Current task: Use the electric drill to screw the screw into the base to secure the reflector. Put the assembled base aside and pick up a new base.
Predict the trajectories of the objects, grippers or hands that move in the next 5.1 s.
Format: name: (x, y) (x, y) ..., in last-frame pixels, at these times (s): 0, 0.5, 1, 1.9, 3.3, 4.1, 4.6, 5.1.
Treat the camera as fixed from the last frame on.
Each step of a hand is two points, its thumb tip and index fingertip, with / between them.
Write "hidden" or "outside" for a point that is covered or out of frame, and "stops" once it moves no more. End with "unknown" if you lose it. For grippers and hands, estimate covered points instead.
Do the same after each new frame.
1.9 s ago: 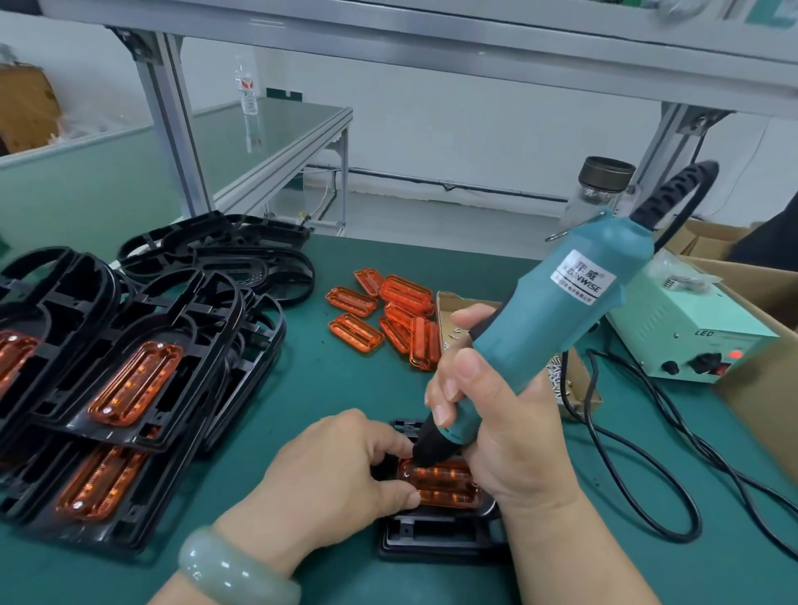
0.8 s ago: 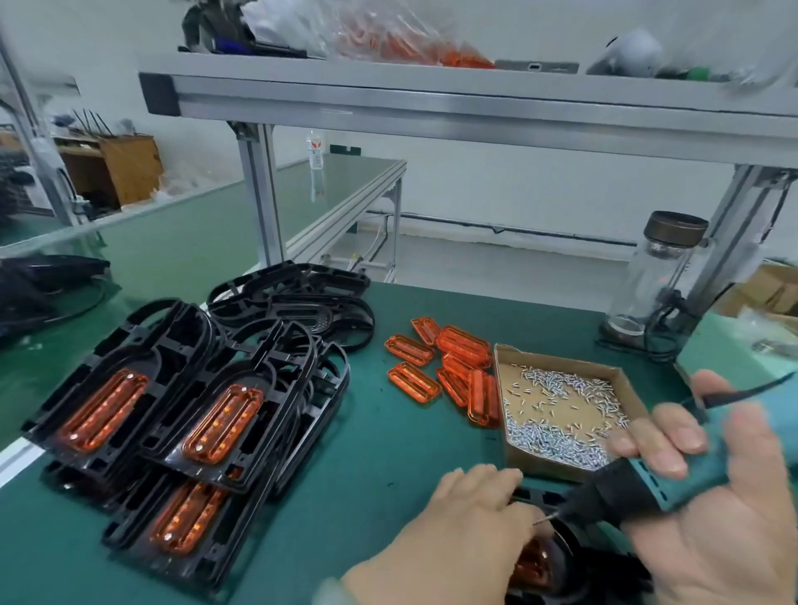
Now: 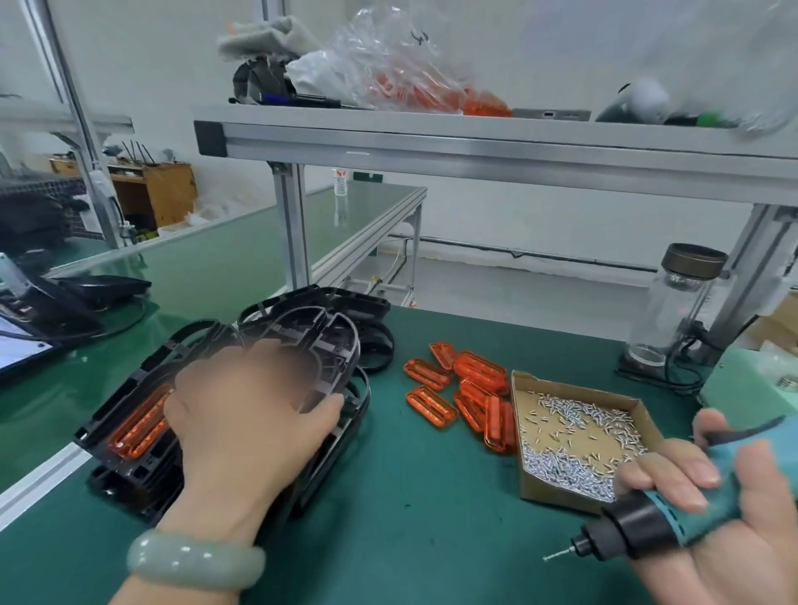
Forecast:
teal electric drill: (710, 482) (699, 481) (706, 480) (723, 475) (758, 475) (743, 471) (742, 469) (733, 467)
black base with orange reflector: (368, 456) (269, 388) stops
black plastic base: (355, 343) (355, 343) (355, 343) (354, 349) (482, 601) (500, 604) (498, 585) (498, 585)
orange reflector: (499, 424) (499, 424) (499, 424) (499, 424) (499, 424) (499, 424) (499, 424) (488, 409)

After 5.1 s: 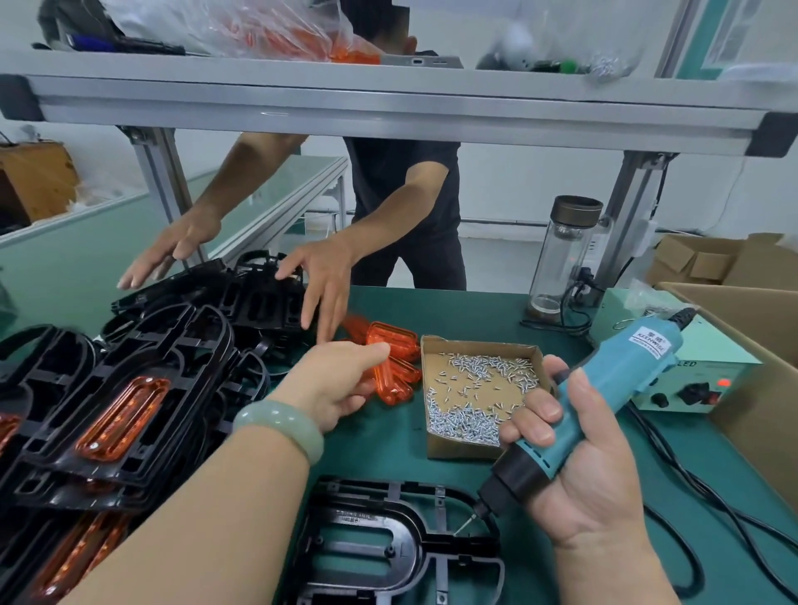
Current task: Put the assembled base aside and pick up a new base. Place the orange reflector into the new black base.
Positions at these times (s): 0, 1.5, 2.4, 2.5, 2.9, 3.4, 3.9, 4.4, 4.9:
teal electric drill: (592, 399) (588, 403) (577, 409) (579, 409) (578, 409) (574, 405) (573, 405) (591, 405) (592, 401)
black plastic base: (397, 546) (397, 546) (388, 562) (389, 561) (389, 561) (389, 561) (387, 562) (405, 544) (410, 544)
orange reflector: (390, 379) (359, 456) (357, 552) (357, 551) (356, 551) (358, 552) (354, 557) (379, 538) (382, 542)
left hand: (388, 343)/(388, 356) (382, 444)/(364, 407) (367, 512)/(324, 505) (366, 512)/(314, 502) (365, 511)/(296, 526) (358, 514)/(336, 519) (352, 556)/(351, 539) (387, 521)/(378, 539) (457, 385)/(454, 389)
right hand: (570, 372)/(549, 360) (564, 370)/(544, 362) (558, 372)/(539, 365) (561, 371)/(539, 366) (561, 374)/(538, 367) (562, 370)/(534, 364) (560, 369)/(532, 365) (577, 370)/(551, 361) (573, 369)/(549, 361)

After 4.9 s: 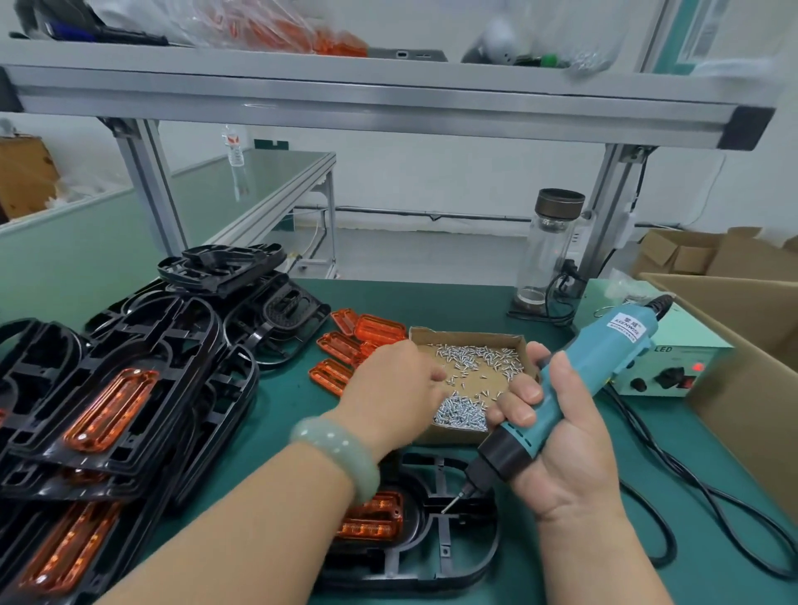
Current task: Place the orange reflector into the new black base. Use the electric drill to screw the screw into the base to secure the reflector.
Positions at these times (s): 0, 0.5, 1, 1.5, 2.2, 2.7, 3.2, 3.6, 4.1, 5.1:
teal electric drill: (571, 383) (570, 384) (574, 386) (577, 402) (574, 400) (579, 401) (588, 389) (567, 365) (539, 360) (525, 363)
black plastic base: (399, 521) (399, 521) (399, 521) (399, 521) (399, 521) (399, 521) (395, 524) (413, 534) stops
orange reflector: (369, 515) (369, 515) (369, 515) (369, 515) (369, 515) (369, 515) (374, 517) (394, 526) (398, 526) (400, 524)
small silver screw: hidden hidden hidden (401, 453) (408, 450) (400, 456) (418, 472) (425, 501) (416, 516) (411, 520)
left hand: (443, 372)/(441, 376) (439, 373)/(434, 377) (382, 362)/(394, 370) (390, 437)/(404, 446) (402, 439)/(414, 467) (390, 443)/(396, 438) (389, 505)/(399, 488) (403, 506)/(410, 492) stops
right hand: (553, 353)/(531, 346) (553, 354)/(527, 346) (556, 353)/(537, 347) (571, 358)/(556, 356) (556, 359)/(550, 356) (559, 358)/(552, 358) (552, 348)/(547, 359) (509, 358)/(510, 348) (472, 367)/(474, 353) (458, 373)/(458, 353)

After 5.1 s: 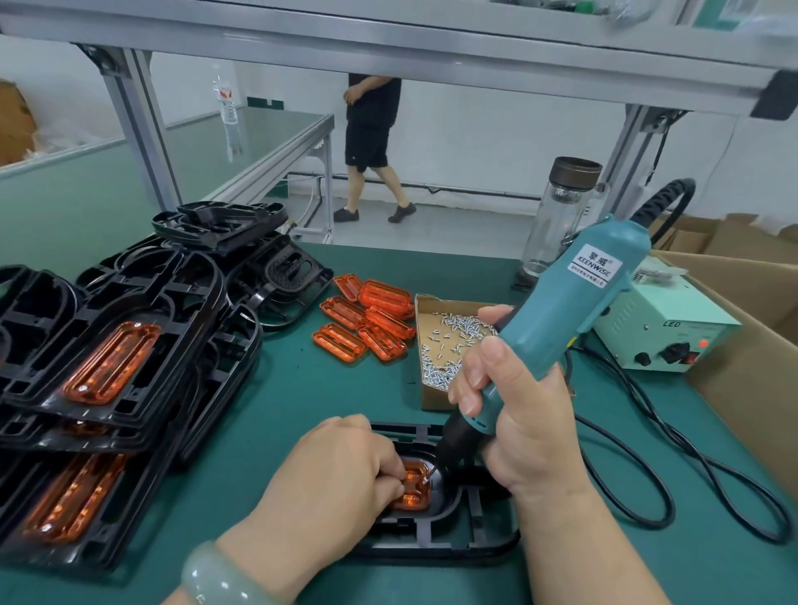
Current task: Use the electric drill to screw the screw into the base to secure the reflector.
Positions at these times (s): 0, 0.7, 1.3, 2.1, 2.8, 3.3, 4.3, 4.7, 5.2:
teal electric drill: (549, 327) (545, 326) (531, 325) (585, 319) (625, 332) (626, 336) (613, 345) (601, 354) (589, 371)
left hand: (412, 465)/(416, 452) (412, 462)/(414, 453) (412, 464)/(412, 457) (414, 464)/(418, 455) (428, 399)/(432, 396) (450, 363)/(466, 369) (435, 336)/(449, 332) (385, 405)/(384, 385) (398, 401)/(413, 408)
right hand: (478, 336)/(478, 315) (466, 339)/(475, 314) (449, 353)/(461, 329) (497, 329)/(507, 302) (551, 327)/(557, 304) (559, 324)/(563, 306) (554, 322)/(561, 306) (561, 326)/(564, 314) (565, 328)/(566, 332)

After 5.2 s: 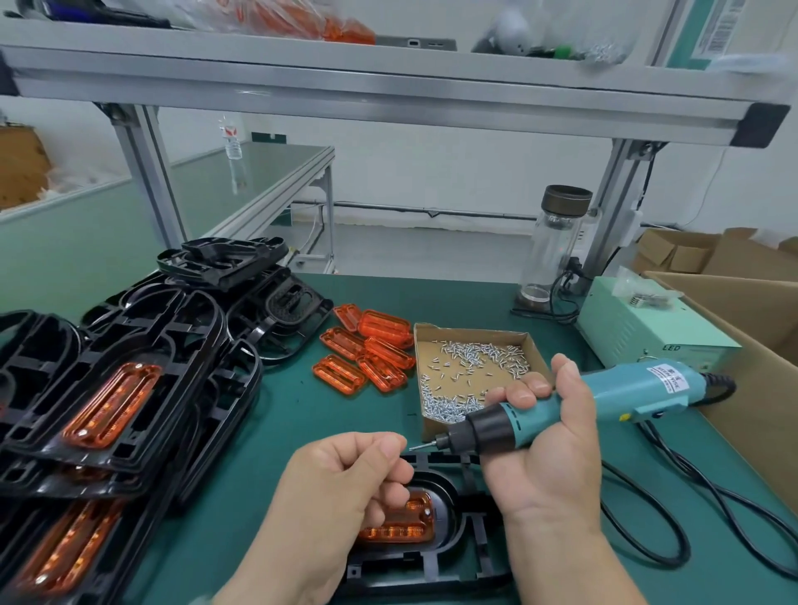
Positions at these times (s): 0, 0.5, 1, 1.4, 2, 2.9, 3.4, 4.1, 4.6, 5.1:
teal electric drill: (586, 403) (583, 405) (585, 404) (587, 403) (587, 405) (560, 374) (530, 365) (553, 363) (584, 391) (591, 399)
black plastic base: (424, 526) (424, 526) (424, 526) (424, 526) (424, 526) (443, 531) (436, 532) (430, 532) stops
orange reflector: (398, 518) (398, 518) (398, 518) (398, 518) (398, 518) (422, 518) stops
small silver screw: (407, 450) (414, 447) (414, 446) (415, 447) (405, 451) (397, 503) (382, 515) (382, 506) (405, 464) (394, 458)
left hand: (396, 438)/(411, 444) (409, 445)/(422, 457) (407, 440)/(422, 457) (408, 438)/(419, 467) (397, 458)/(397, 436) (404, 542)/(396, 492) (404, 542)/(395, 491) (402, 529)/(386, 481) (416, 475)/(413, 472) (388, 454)/(394, 452)
right hand: (559, 359)/(561, 363) (556, 359)/(556, 366) (558, 359)/(557, 366) (557, 359)/(558, 365) (563, 359)/(562, 363) (495, 360)/(507, 349) (455, 368)/(463, 351) (462, 366)/(477, 339) (539, 356)/(542, 346) (555, 359)/(558, 356)

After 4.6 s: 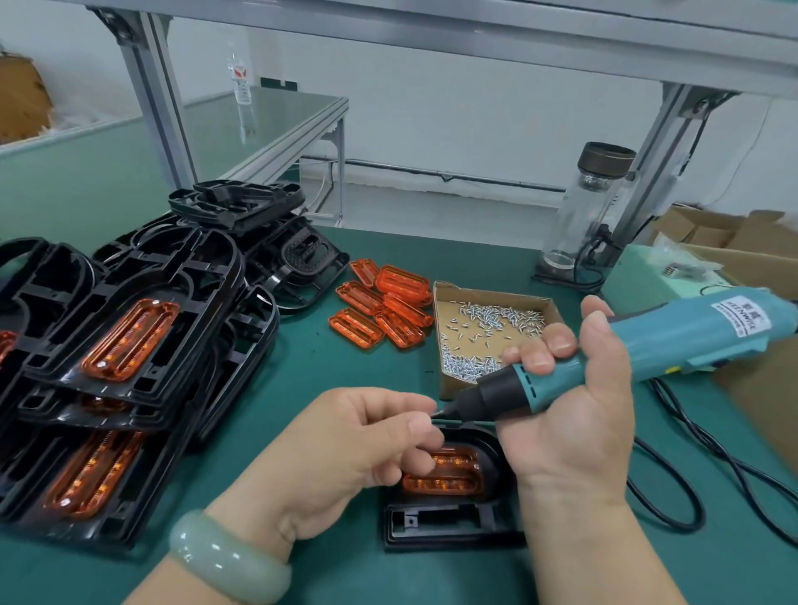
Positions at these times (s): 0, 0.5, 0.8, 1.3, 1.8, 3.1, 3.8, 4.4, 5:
teal electric drill: (630, 352) (635, 361) (627, 359) (618, 362) (630, 353) (551, 308) (533, 303) (564, 302) (632, 358)
black plastic base: (454, 486) (454, 486) (454, 486) (454, 486) (454, 486) (449, 486) (448, 487) (450, 488) (480, 470)
small silver screw: (431, 415) (418, 410) (434, 408) (431, 404) (421, 433) (407, 468) (408, 470) (408, 466) hidden
left hand: (443, 427)/(438, 424) (412, 405)/(420, 404) (428, 397)/(440, 412) (433, 396)/(438, 419) (397, 449)/(396, 442) (421, 480)/(421, 436) (430, 478)/(419, 434) (427, 483)/(417, 435) (473, 492)/(481, 412)
right hand: (583, 314)/(587, 303) (600, 318)/(602, 315) (594, 321)/(593, 314) (583, 319)/(587, 319) (564, 320)/(581, 318) (460, 331)/(474, 303) (439, 341)/(452, 319) (462, 336)/(468, 297) (626, 312)/(630, 301)

